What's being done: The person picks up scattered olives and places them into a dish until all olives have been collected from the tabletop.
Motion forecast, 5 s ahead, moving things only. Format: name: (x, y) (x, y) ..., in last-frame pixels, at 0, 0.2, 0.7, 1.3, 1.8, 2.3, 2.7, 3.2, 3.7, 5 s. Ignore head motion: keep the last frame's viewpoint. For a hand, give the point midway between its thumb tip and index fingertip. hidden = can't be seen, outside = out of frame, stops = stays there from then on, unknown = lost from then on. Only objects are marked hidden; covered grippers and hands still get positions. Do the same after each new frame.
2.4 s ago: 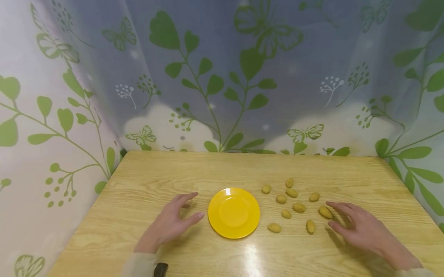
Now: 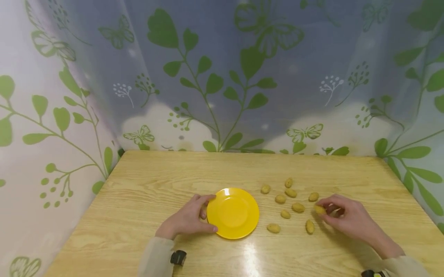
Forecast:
yellow-green olive: (320, 209) (318, 209) (311, 208) (301, 209) (292, 209) (278, 209) (267, 211) (256, 212) (244, 216) (237, 221)
right hand: (313, 208) (311, 207) (304, 205) (296, 206) (287, 207) (274, 207) (264, 208) (252, 210) (242, 214) (237, 218)

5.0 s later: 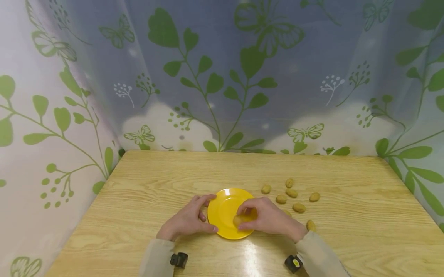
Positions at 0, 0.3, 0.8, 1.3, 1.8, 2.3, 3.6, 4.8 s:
right hand: (237, 218) (240, 215) (251, 213) (265, 212) (278, 212) (292, 211) (308, 222) (306, 223)

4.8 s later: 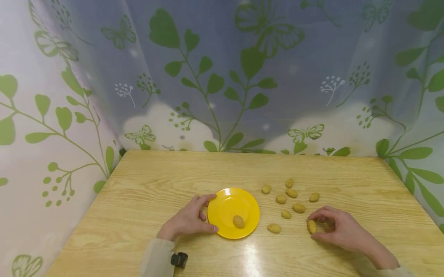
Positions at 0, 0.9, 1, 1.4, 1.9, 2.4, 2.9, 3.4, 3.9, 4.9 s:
yellow-green olive: (312, 226) (304, 219) (301, 218) (286, 214) (275, 212) (265, 214) (254, 215) (244, 212) (239, 205) (233, 201)
right hand: (305, 223) (298, 216) (295, 216) (282, 212) (272, 210) (262, 211) (251, 212) (243, 210) (237, 202) (231, 198)

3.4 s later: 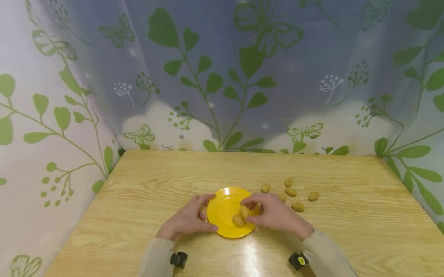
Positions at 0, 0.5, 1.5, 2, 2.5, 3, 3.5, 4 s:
yellow-green olive: (243, 211) (238, 204) (232, 200) stops
right hand: (243, 209) (237, 202) (230, 197) (231, 198) (235, 199) (245, 203) (256, 209) (267, 215)

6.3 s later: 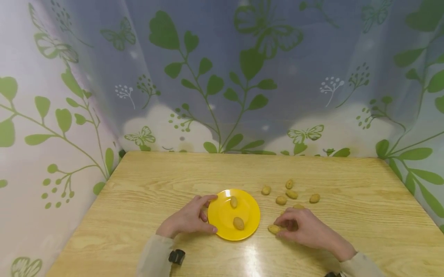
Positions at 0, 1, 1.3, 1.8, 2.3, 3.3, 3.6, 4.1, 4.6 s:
yellow-green olive: (275, 229) (272, 224) (267, 221) (257, 218) (249, 217) stops
right hand: (273, 226) (271, 221) (266, 218) (256, 215) (250, 214) (248, 215) (251, 213) (263, 208) (273, 205)

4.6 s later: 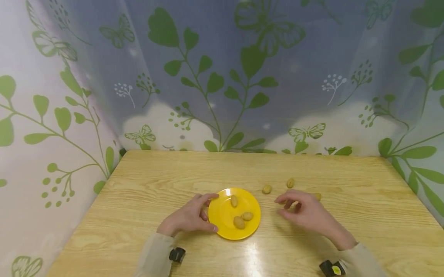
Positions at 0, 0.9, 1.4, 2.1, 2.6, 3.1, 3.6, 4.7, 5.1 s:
yellow-green olive: (300, 207) (300, 207) (300, 207) (300, 208) (300, 208) (300, 208) (298, 207) (282, 204) (274, 204)
right hand: (274, 204) (291, 202) (297, 204) (297, 204) (297, 205) (297, 205) (296, 204) (280, 203) (273, 203)

